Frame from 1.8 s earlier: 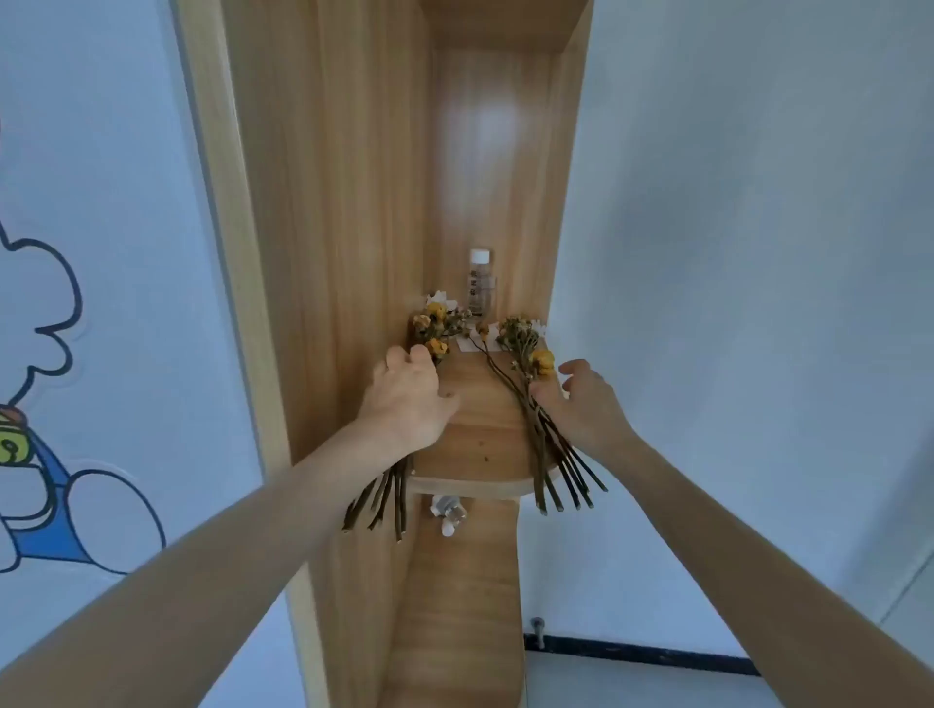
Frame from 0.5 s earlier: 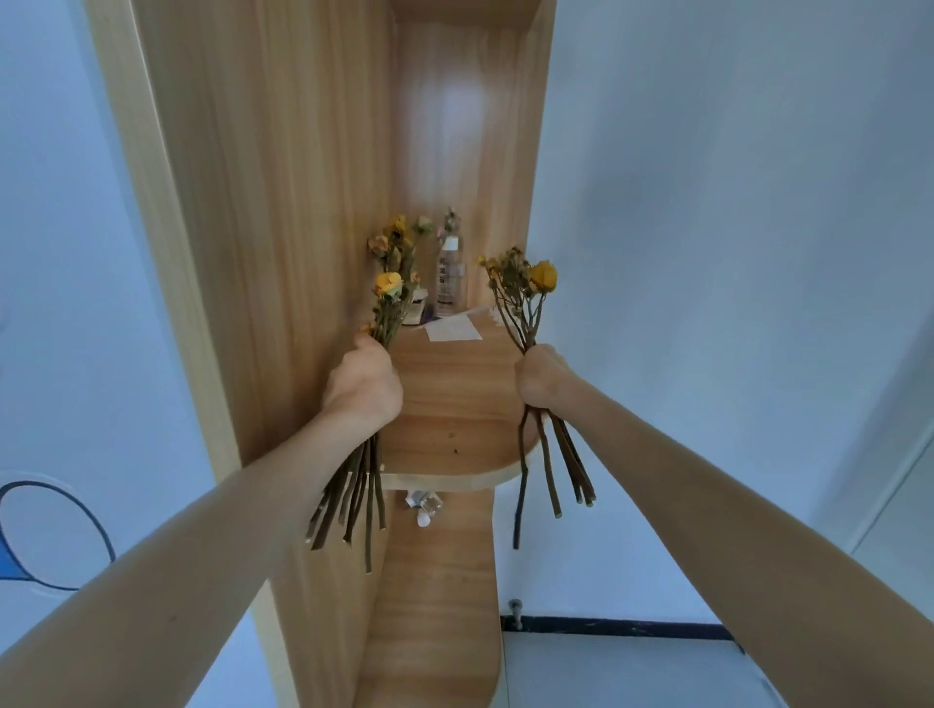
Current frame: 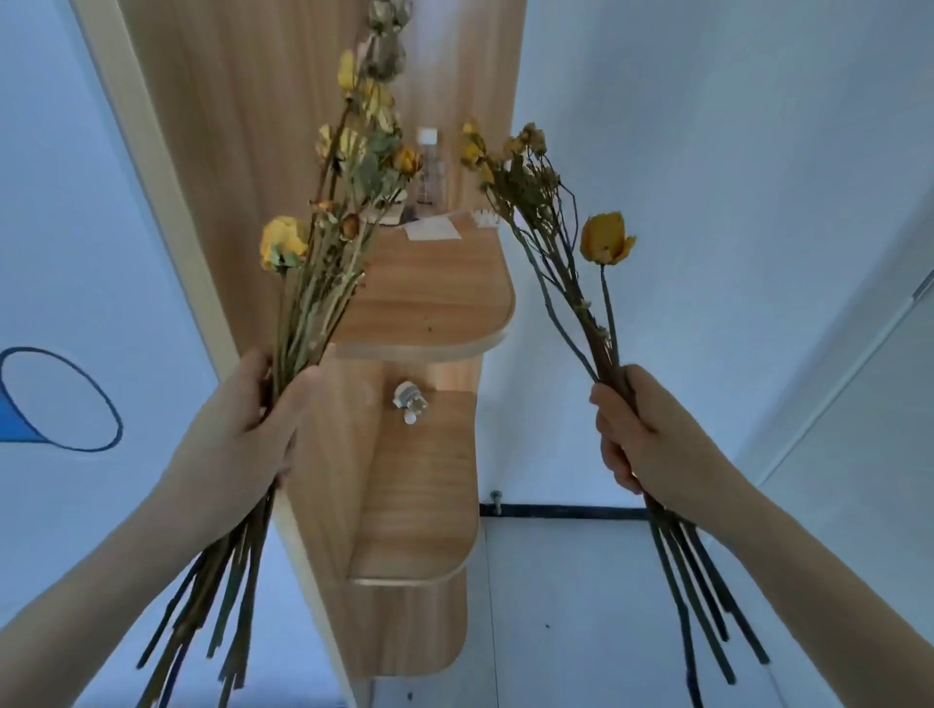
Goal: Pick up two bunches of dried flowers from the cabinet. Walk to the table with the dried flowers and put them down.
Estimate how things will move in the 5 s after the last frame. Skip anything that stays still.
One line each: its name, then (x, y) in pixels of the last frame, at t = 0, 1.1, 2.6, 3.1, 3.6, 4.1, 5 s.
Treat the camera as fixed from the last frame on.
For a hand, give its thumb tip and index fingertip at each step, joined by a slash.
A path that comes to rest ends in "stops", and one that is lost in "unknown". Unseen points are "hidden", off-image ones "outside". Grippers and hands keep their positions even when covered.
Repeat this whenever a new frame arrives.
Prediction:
bunch of dried yellow and pink flowers: (285, 372) outside hidden hidden hidden hidden hidden
bunch of dried yellow flowers: (613, 387) outside hidden hidden hidden hidden hidden
left hand: (318, 357)/(298, 394) outside unknown
right hand: (592, 383)/(600, 409) outside unknown

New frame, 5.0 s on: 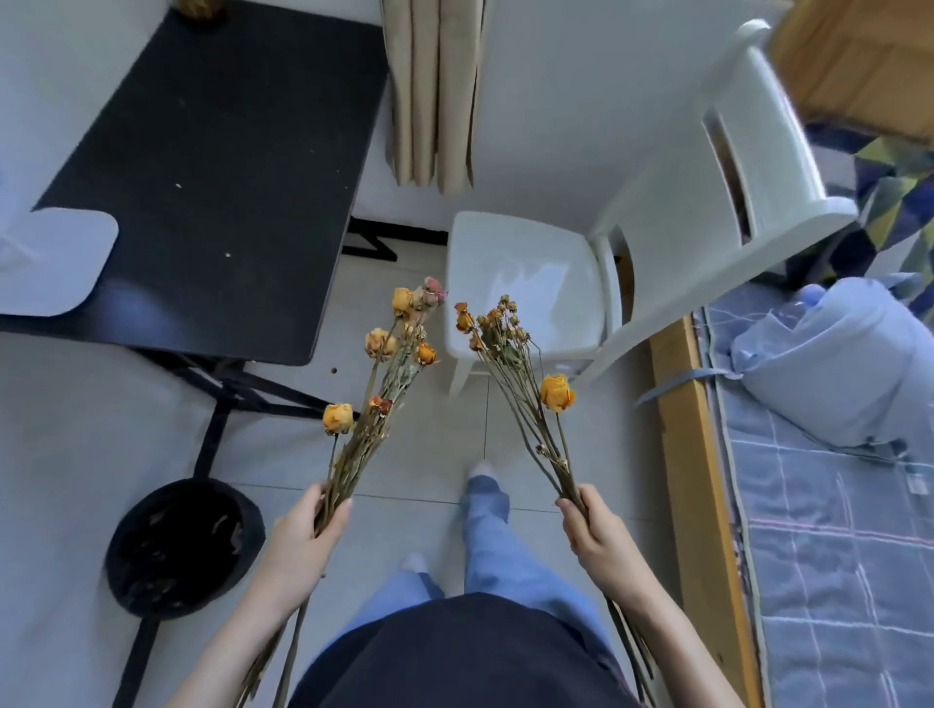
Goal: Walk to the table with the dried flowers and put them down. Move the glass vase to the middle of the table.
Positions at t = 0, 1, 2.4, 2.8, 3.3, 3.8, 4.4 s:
bunch of dried yellow and pink flowers: (343, 479) (329, 242) (203, 79) (234, 36) (250, 56) (265, 52) (265, 52)
bunch of dried yellow flowers: (563, 479) (506, 245) (326, 91) (299, 83) (289, 104) (292, 92) (257, 88)
left hand: (350, 499)/(351, 496) (345, 271)/(346, 276) (229, 110)/(236, 114) (255, 54)/(263, 60) (270, 57)/(273, 77) (269, 58)/(279, 97) outside
right hand: (561, 502)/(568, 519) (503, 221)/(518, 229) (315, 39)/(319, 44) (284, 27)/(289, 40) (276, 62)/(280, 72) (266, 40)/(277, 67) outside

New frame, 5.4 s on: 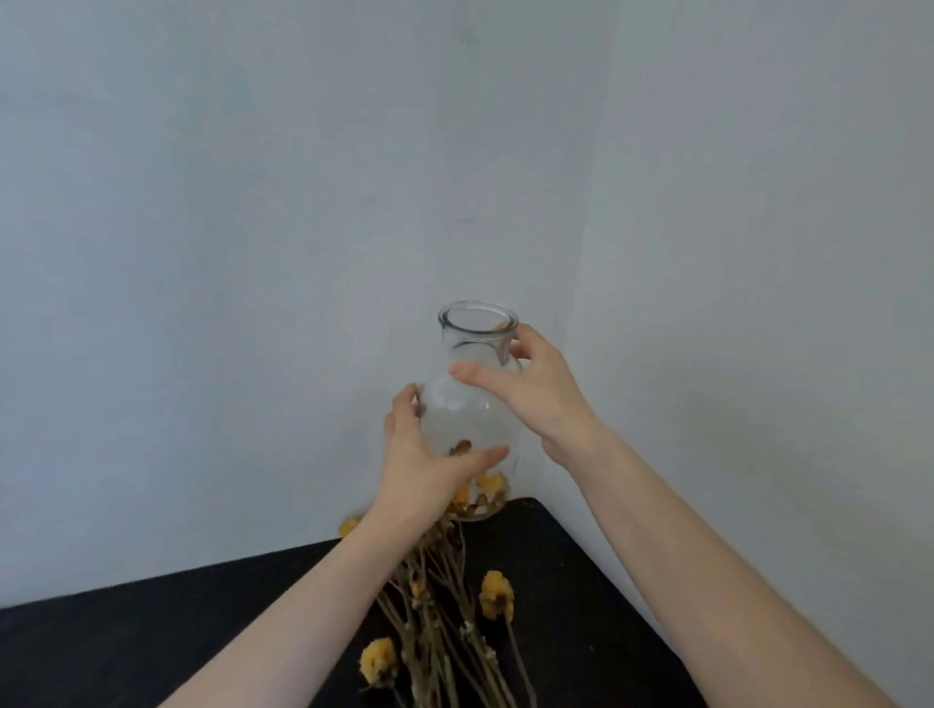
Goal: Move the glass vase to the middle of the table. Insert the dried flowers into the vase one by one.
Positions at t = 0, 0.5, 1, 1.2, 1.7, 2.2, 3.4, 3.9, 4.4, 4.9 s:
glass vase with petals: (470, 416) outside outside outside outside stops
short dried yellow rose: hidden hidden hidden hidden hidden outside (398, 696) outside outside outside
long dried yellow rose: hidden hidden hidden hidden hidden hidden (449, 693) (363, 415) (250, 217) (223, 384)
left hand: (507, 449)/(425, 371) outside/(68, 682) outside outside outside outside (396, 673)/(412, 692) outside outside (12, 643)/(32, 664)
right hand: (448, 364)/(479, 331) outside/(152, 595) outside outside outside/(173, 659) (524, 696)/(530, 681) (449, 699)/outside (357, 446)/(342, 474) (223, 313)/(198, 343) (139, 577)/(119, 592)

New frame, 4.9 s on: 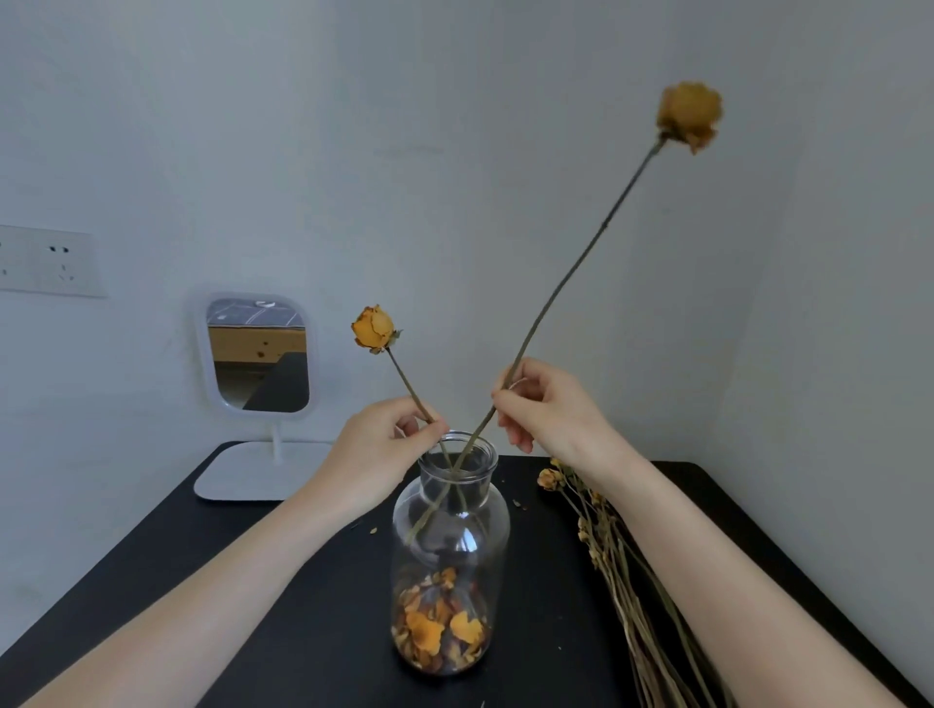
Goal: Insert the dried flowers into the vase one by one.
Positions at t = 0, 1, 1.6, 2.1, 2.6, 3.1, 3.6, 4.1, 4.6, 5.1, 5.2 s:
short dried yellow rose: (430, 423) (442, 464) stops
long dried yellow rose: (547, 307) (520, 404) stops
long dried grey-green rosebud: hidden hidden hidden hidden hidden hidden hidden (610, 572) (610, 569) (633, 546) (638, 539)
large dried yellow rose: (732, 635) (732, 635) (732, 635) (732, 635) (756, 654) (751, 648) (778, 640) (789, 635) (796, 631) (810, 630) (811, 630)
left hand: (445, 416)/(452, 427) (482, 514)/(481, 511) (617, 581)/(609, 607) (612, 586)/(607, 606) (633, 571)/(614, 576) (605, 560)/(589, 570) (597, 562)/(592, 579) (601, 540)/(595, 559) (608, 521)/(609, 540) (631, 497)/(638, 499) (635, 491)/(645, 494)
right hand: (495, 399)/(494, 400) (530, 380)/(528, 387) (658, 581)/(662, 583) (622, 579)/(633, 606) (677, 594)/(684, 598) (689, 595)/(698, 617) (698, 572)/(701, 593) (699, 557)/(700, 575) (698, 549)/(698, 567) (706, 534)/(707, 553) (709, 532)/(708, 549)

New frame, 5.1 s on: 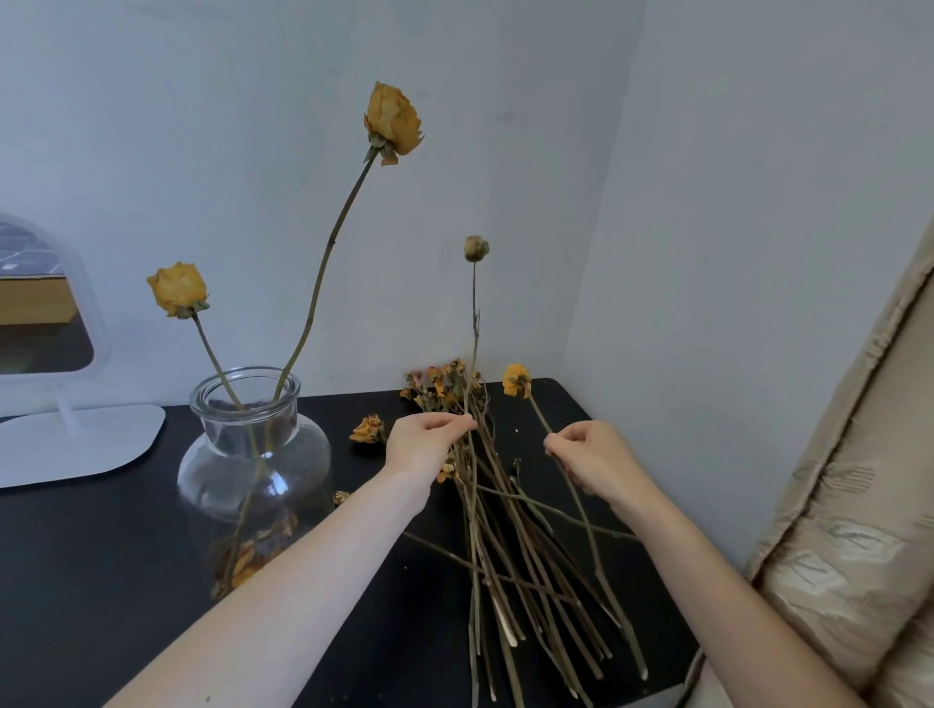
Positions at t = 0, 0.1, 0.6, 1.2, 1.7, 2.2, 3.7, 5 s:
long dried grey-green rosebud: (471, 460) (476, 452) (484, 396) (515, 212) outside outside (279, 339) (279, 339)
large dried yellow rose: (581, 508) (582, 508) (571, 494) (589, 342) (494, 230) (406, 25) (286, 343) (273, 380)
left hand: (471, 413)/(478, 415) (474, 407)/(484, 409) (477, 355)/(491, 357) (503, 298)/(524, 305) (262, 155)/(302, 186) outside (202, 358)/(198, 394) (424, 519)/(425, 557)
right hand: (542, 437)/(541, 455) (544, 436)/(542, 451) (544, 418)/(537, 428) (596, 298)/(585, 301) (507, 170)/(490, 184) (415, 45)/(394, 67) (283, 327)/(282, 341) (505, 465)/(504, 454)

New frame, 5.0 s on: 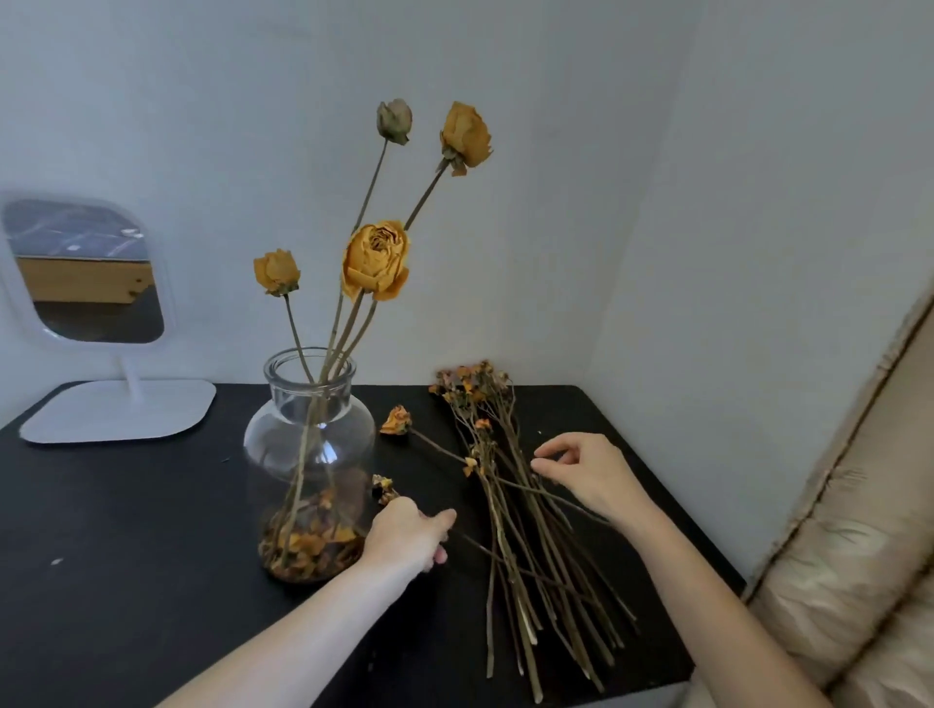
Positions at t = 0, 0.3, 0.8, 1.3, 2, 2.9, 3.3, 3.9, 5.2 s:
dried sprig with small buds: (479, 546) (491, 532) (472, 499) (462, 456) (439, 544) (471, 499) (68, 286) (92, 76) (297, 394)
dried forked stem with tiny bud: hidden hidden hidden (518, 479) (520, 480) (563, 352) (515, 309) (503, 294) (483, 311)
left hand: (450, 504)/(448, 539) (457, 510)/(463, 532) (442, 452)/(454, 476) (423, 417)/(437, 437) (438, 486)/(437, 512) (474, 472)/(489, 502) (121, 266)/(161, 311) (103, 76)/(156, 114) (347, 414)/(331, 372)
right hand: (529, 459)/(528, 450) (519, 478)/(520, 474) (478, 502)/(495, 514) (512, 473)/(514, 490) (510, 472)/(514, 484) (551, 346)/(541, 359) (497, 312)/(485, 331) (480, 304)/(467, 322) (464, 314)/(452, 337)

